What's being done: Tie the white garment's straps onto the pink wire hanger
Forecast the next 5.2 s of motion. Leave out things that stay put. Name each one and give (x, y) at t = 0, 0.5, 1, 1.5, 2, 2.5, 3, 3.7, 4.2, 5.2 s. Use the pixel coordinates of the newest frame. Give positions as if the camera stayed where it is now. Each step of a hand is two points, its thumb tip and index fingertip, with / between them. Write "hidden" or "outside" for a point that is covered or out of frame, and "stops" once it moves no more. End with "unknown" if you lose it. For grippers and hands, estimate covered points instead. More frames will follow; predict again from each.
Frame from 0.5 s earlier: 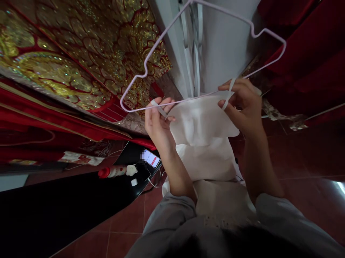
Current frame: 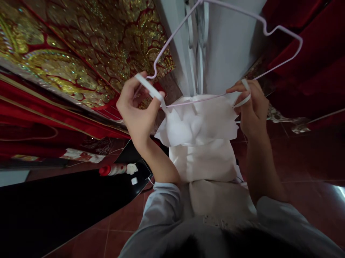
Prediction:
pink wire hanger: (211, 57) (205, 57) (205, 54) (200, 58) (206, 57) (195, 55) (199, 57) (201, 56) (216, 54) (212, 57)
left hand: (163, 92)/(148, 77) (154, 99)/(157, 97) (155, 101)/(159, 104) (157, 103)/(162, 105) (112, 95)/(118, 81) (151, 98)/(161, 102) (157, 98)/(164, 106) (157, 102)/(164, 107) (154, 113)/(157, 111) (153, 81)/(149, 85)
right hand: (246, 93)/(225, 96) (233, 103)/(216, 99) (277, 55)/(286, 35) (212, 113)/(208, 97) (217, 103)/(212, 99) (222, 97)/(208, 97) unknown

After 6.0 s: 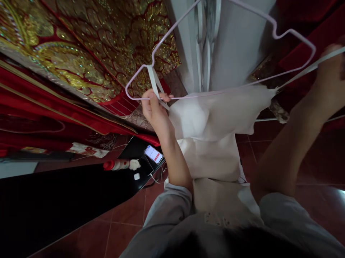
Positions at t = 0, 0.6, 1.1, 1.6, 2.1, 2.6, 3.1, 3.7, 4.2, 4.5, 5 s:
pink wire hanger: (215, 49) (217, 49) (212, 54) (209, 54) (211, 53) (208, 51) (206, 52) (217, 48) (216, 51) (214, 51) (213, 49)
white strappy garment: (210, 139) (208, 140) (204, 141) (208, 140) (209, 141) (208, 141) (207, 141) (208, 142) (201, 141) (204, 141) (209, 140)
left hand: (149, 89)/(157, 94) (161, 94)/(164, 96) (117, 89)/(136, 81) (160, 95)/(170, 96) (165, 95)/(173, 100) (164, 96)/(175, 101) (163, 97)/(172, 103) (158, 105)/(165, 99) (153, 74)/(155, 79) (144, 88)/(142, 86) (153, 93)/(162, 100)
right hand: (321, 55)/(327, 41) (225, 106)/(226, 86) (222, 106)/(221, 92) (223, 109)/(227, 93) (235, 91)/(238, 87) (240, 84)/(248, 69) (279, 38)/(278, 22) (215, 115)/(220, 93) (217, 118)/(224, 96) (212, 117)/(219, 95) (330, 60)/(329, 51)

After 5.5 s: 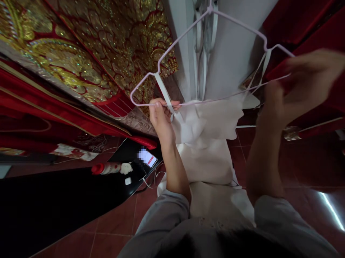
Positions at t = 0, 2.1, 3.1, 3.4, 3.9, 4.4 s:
left hand: (156, 97)/(163, 106) (167, 102)/(172, 106) (148, 111)/(124, 95) (157, 113)/(141, 90) (144, 82)/(141, 84) (153, 99)/(156, 99)
right hand: (254, 84)/(241, 71) (257, 72)/(264, 38) (216, 118)/(226, 101) (214, 120)/(223, 103) (210, 119)/(220, 103) (277, 77)/(294, 58)

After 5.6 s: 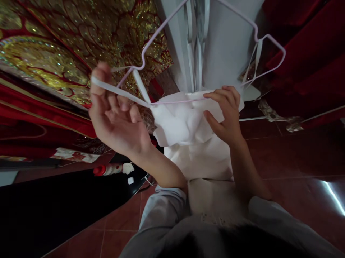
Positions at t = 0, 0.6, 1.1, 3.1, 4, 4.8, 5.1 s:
pink wire hanger: (201, 52) (197, 52) (203, 47) (209, 47) (201, 50) stops
white strappy garment: (197, 140) (201, 141) (206, 138) (205, 137) (202, 141) (203, 143) (205, 142)
left hand: (99, 92)/(104, 77) (151, 99)/(162, 104) (153, 99)/(163, 106) (153, 95)/(156, 96) (152, 105)/(157, 104) (146, 96)/(145, 91) (150, 93)/(158, 100)
right hand: (205, 113)/(203, 97) (238, 98)/(270, 63) (277, 44)/outside (279, 51)/(261, 36) (206, 111)/(206, 95) (209, 109)/(207, 96) (241, 93)/(224, 77)

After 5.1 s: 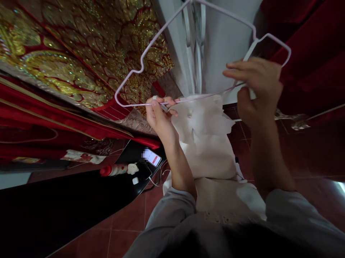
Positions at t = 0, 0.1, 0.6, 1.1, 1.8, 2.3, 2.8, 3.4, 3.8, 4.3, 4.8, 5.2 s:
pink wire hanger: (201, 53) (201, 53) (203, 55) (207, 51) (204, 55) (208, 52) (201, 52) (209, 51) (205, 54) (204, 55) (201, 54) (201, 53)
left hand: (152, 96)/(160, 102) (153, 96)/(160, 102) (156, 97)/(164, 103) (169, 102)/(172, 101) (147, 87)/(137, 78) (138, 89)/(131, 91) (149, 97)/(155, 98) (154, 97)/(163, 99) (168, 112)/(170, 112) (145, 102)/(144, 98) (151, 100)/(157, 103) (150, 101)/(155, 103)
right hand: (240, 93)/(222, 78) (254, 73)/(233, 63) (225, 74)/(224, 52) (217, 114)/(217, 88) (209, 109)/(210, 98) (205, 111)/(212, 96) (279, 71)/(299, 49) (218, 102)/(219, 73) (205, 110)/(202, 96) (203, 113)/(201, 98) (246, 81)/(248, 66) (250, 72)/(239, 56)

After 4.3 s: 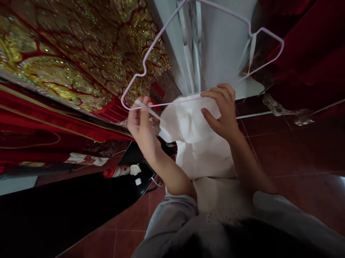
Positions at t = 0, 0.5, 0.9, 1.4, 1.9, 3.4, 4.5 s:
left hand: (143, 104)/(142, 99) (149, 101)/(155, 104) (147, 102)/(153, 104) (150, 104)/(158, 104) (126, 118)/(120, 112) (150, 101)/(158, 104) (164, 107)/(170, 108)
right hand: (202, 112)/(200, 97) (244, 78)/(246, 62) (248, 69)/(236, 52) (273, 82)/(317, 52) (210, 113)/(211, 93) (267, 48)/(285, 14) (210, 105)/(208, 92)

